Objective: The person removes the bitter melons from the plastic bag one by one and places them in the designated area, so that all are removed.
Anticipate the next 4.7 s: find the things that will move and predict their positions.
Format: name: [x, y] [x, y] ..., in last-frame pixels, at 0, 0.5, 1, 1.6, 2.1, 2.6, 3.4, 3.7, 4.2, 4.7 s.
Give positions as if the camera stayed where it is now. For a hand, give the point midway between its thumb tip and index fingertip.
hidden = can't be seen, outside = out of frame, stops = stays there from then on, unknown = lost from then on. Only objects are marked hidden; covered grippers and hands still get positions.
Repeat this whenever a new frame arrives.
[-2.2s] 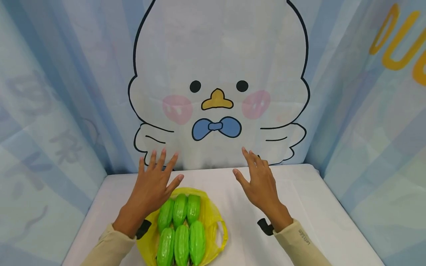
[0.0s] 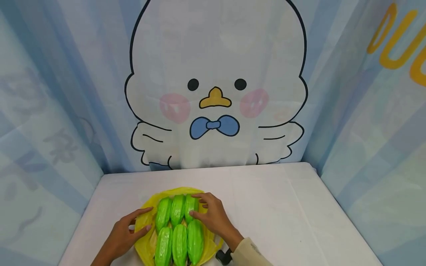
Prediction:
green bitter melon: [191, 207] [190, 207] [190, 207] [191, 206] [192, 206] [192, 207] [205, 198] [212, 195] [220, 194] [225, 199]
right hand: [192, 202] [189, 202] [188, 203] [189, 202] [191, 203] [192, 205] [206, 194] [212, 192] [222, 191] [226, 195]

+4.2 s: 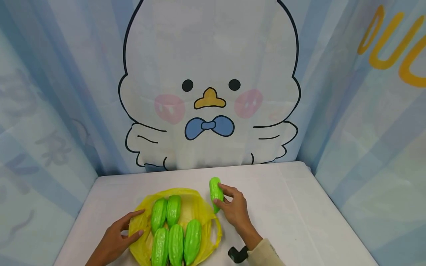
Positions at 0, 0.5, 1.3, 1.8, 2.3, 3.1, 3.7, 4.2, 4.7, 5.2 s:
green bitter melon: [216, 194] [221, 198] [218, 202] stops
right hand: [217, 191] [222, 195] [222, 198] [219, 191] [206, 190] [181, 198] [174, 205] [170, 207] [172, 207] [174, 208]

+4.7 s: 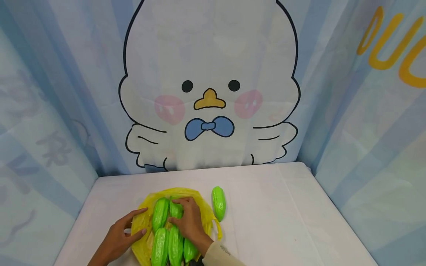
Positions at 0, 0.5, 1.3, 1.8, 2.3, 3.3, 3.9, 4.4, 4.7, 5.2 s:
green bitter melon: [175, 211] [177, 210] [175, 209] [174, 209] [176, 209] [199, 198] [217, 193] [229, 193] [232, 196] [234, 200]
right hand: [172, 208] [174, 208] [173, 206] [173, 209] [177, 210] [201, 198] [219, 193] [230, 193] [234, 196] [236, 199]

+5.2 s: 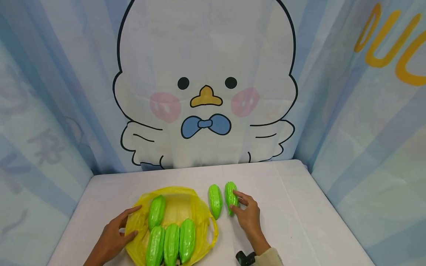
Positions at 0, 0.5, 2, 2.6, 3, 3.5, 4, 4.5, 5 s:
right hand: [233, 197] [232, 199] [211, 191] [191, 195] [179, 201] [167, 204] [160, 205] [156, 207] [154, 208]

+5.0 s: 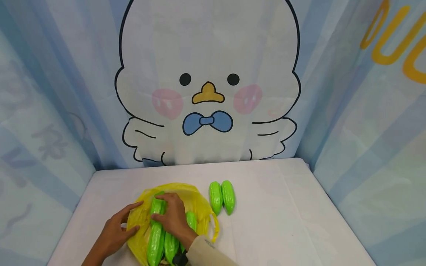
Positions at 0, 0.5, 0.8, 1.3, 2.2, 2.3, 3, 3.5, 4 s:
green bitter melon: [158, 207] [158, 206] [159, 206] [159, 206] [162, 207] [163, 206] [174, 200] [184, 194] [193, 192]
right hand: [155, 204] [155, 206] [156, 204] [157, 203] [161, 206] [162, 206] [174, 197] [185, 193] [193, 191]

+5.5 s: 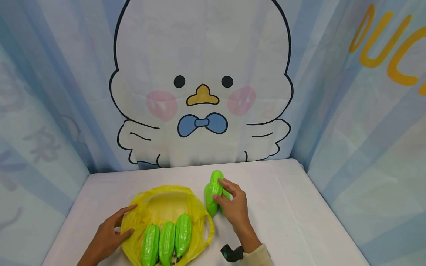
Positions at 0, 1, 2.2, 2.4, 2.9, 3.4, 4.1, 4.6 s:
green bitter melon: [216, 188] [233, 190] [240, 196] stops
right hand: [217, 186] [235, 190] [243, 195] [243, 196] [243, 194] [237, 195] [213, 209] [200, 217]

